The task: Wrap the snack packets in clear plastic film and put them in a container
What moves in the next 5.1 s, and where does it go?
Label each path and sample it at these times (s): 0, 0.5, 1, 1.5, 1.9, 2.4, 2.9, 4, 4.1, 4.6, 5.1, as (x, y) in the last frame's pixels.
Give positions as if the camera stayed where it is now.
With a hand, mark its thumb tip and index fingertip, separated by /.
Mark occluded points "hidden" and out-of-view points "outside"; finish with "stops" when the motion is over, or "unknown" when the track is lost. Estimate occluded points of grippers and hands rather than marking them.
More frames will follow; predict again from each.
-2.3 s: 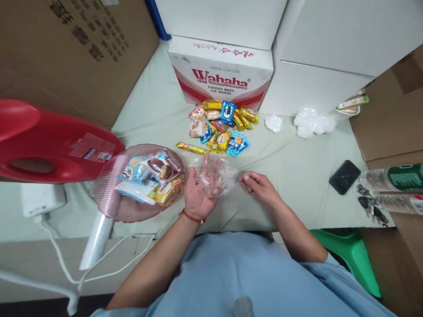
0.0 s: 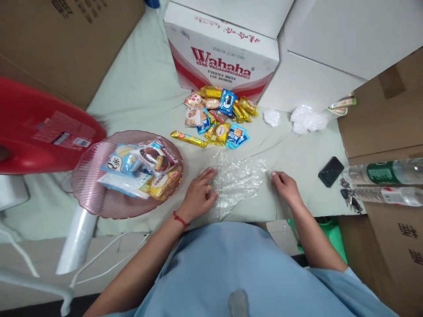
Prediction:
clear plastic film sheet: (241, 180) (238, 174) (244, 172) (242, 175) (241, 175) (240, 176) (243, 177) (238, 180) stops
yellow snack packet: (219, 132) (219, 132) (219, 132) (219, 132) (219, 132) (219, 132) (219, 132) (219, 132) (219, 132) (219, 132) (254, 126)
left hand: (217, 193)/(210, 202) (204, 195)/(207, 195) (226, 178)/(228, 173) (224, 178)/(224, 160) (224, 177)/(224, 161) (224, 177)/(223, 161) (225, 178)/(224, 161) (222, 183)/(225, 164) (222, 185)/(222, 165) (224, 194)/(221, 167) (221, 184)/(217, 162)
right hand: (271, 174)/(271, 179) (266, 144)/(270, 146) (266, 137)/(263, 142) (273, 166)/(269, 165) (259, 171)/(254, 166) (264, 169)/(256, 159) (275, 177)/(272, 173) (256, 186)/(253, 169) (262, 189)/(261, 173) (242, 152)/(239, 142) (259, 130)/(257, 127)

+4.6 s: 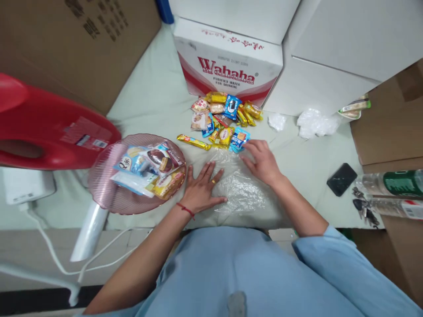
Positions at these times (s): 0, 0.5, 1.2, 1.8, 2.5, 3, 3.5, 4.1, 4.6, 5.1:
clear plastic film sheet: (241, 187) (241, 186) (239, 187) (239, 188) (238, 174) (231, 170) (231, 171) (230, 174) (225, 176) (229, 179)
yellow snack packet: (224, 136) (255, 130) (235, 174) (241, 178) (241, 178) (228, 176) (232, 179) (232, 180) (225, 178) (227, 178)
left hand: (225, 197)/(223, 170) (222, 187)/(219, 165) (223, 191)/(219, 166) (211, 193)/(215, 174) (210, 184)/(210, 187) (208, 171)/(205, 172) (223, 193)/(231, 184) (225, 191)/(233, 183) (224, 191)/(232, 184) (217, 178)/(200, 169)
right hand: (243, 156)/(240, 146) (261, 134)/(259, 131) (241, 179)/(233, 169) (255, 201)/(249, 182) (268, 173)/(264, 175) (239, 182)/(229, 179) (237, 176)/(230, 174) (229, 160)/(228, 156) (233, 182)/(222, 178) (234, 187)/(222, 182)

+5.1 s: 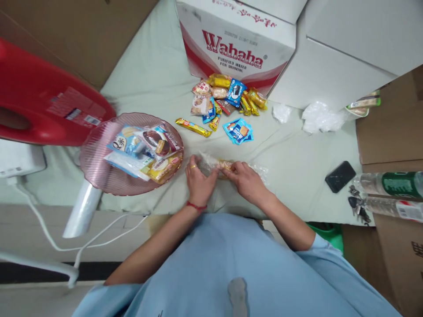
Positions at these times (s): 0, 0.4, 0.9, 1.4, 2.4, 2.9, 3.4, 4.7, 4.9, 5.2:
clear plastic film sheet: (227, 168) (243, 171) (240, 172) (224, 164) (205, 181) (125, 164) (122, 166) stops
yellow snack packet: (225, 167) (233, 168) (233, 170) (223, 164) (205, 181) (125, 164) (121, 167) stops
clear plastic film sheet: (282, 113) (282, 113) (282, 113) (282, 113) (282, 113) (282, 113) (282, 113) (309, 119) (315, 118) (269, 149)
left hand: (215, 166)/(199, 156) (233, 175)/(237, 171) (231, 182)/(237, 174) (229, 186)/(234, 178) (207, 180)/(200, 173) (126, 155)/(113, 154) (202, 187)/(192, 200) (202, 186)/(204, 186) (207, 180)/(207, 180) (237, 169)/(238, 171)
right hand: (232, 177)/(220, 170) (232, 183)/(225, 177) (256, 176)/(259, 170) (226, 162)/(226, 162) (217, 180)/(215, 163) (239, 177)/(237, 173) (294, 152)/(290, 155) (316, 127)/(313, 126) (321, 129)/(325, 131) (276, 157)/(278, 154)

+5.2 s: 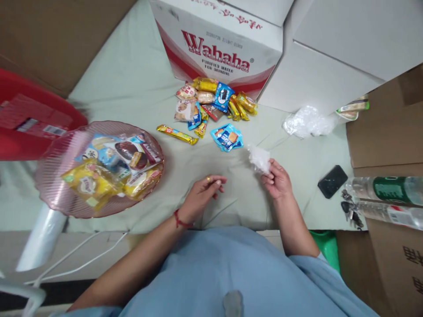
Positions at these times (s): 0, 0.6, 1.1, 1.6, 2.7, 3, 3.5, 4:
clear plastic film sheet: (259, 158) (223, 179) (221, 176) (215, 179) (220, 178) (221, 182) (225, 180) (231, 177)
left hand: (224, 182)/(227, 182) (222, 183)/(218, 185) (209, 181)/(204, 181) (207, 180)/(204, 174) (202, 180)/(197, 182) (206, 186)/(197, 183) (197, 175)/(184, 169) (219, 170)/(212, 169)
right hand: (267, 166)/(269, 162) (227, 187)/(229, 176) (240, 173)/(242, 178) (224, 179)/(222, 181) (243, 171)/(242, 171) (246, 174)/(246, 172) (248, 177)/(248, 176) (252, 181)/(251, 182)

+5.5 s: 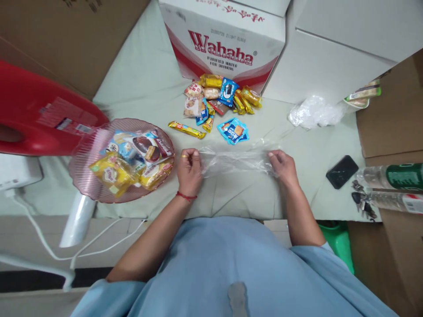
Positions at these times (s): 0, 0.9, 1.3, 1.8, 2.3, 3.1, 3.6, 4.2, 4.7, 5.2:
clear plastic film sheet: (235, 161) (235, 161) (242, 168) (246, 172) (243, 177) (241, 173) (241, 168) (250, 173) (241, 179) (233, 183)
left hand: (200, 149)/(199, 155) (200, 146)/(198, 153) (199, 144)/(195, 151) (206, 148)/(201, 152) (207, 148)/(202, 143) (217, 186)/(209, 192) (206, 190)/(214, 184) (231, 171)/(234, 166) (220, 168)/(219, 151) (219, 168)/(219, 151)
right hand: (268, 153)/(268, 156) (269, 162)/(263, 162) (268, 200)/(258, 202) (275, 186)/(270, 178) (223, 215)/(214, 202) (237, 187)/(230, 179) (235, 178)/(224, 171) (210, 215)/(205, 200) (233, 160)/(227, 157) (232, 96)/(239, 95)

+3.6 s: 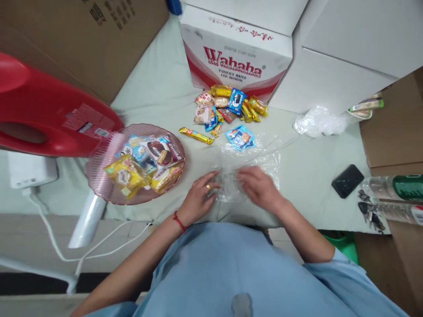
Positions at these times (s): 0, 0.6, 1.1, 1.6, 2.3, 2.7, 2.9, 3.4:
clear plastic film sheet: (247, 174) (255, 180) (246, 185) (238, 189) stops
blue cookie packet: (236, 101) (236, 101) (236, 101) (235, 100) (229, 112) stops
red-brown snack packet: (227, 115) (227, 115) (227, 115) (227, 115) (231, 115) (262, 134) (267, 130) (267, 130)
beige cake packet: (221, 102) (221, 102) (221, 102) (221, 102) (221, 102) (221, 102) (220, 105) (242, 136)
left hand: (213, 195)/(220, 189) (238, 177)/(240, 172) (226, 174)/(225, 157) (225, 173)/(226, 157) (225, 177)/(224, 160) stops
right hand: (242, 184)/(231, 176) (215, 220)/(210, 205) (241, 166)/(234, 163) (239, 105)/(245, 105) (239, 116)/(236, 114) (266, 116)/(269, 107) (226, 114)/(224, 100) (247, 144)/(251, 135)

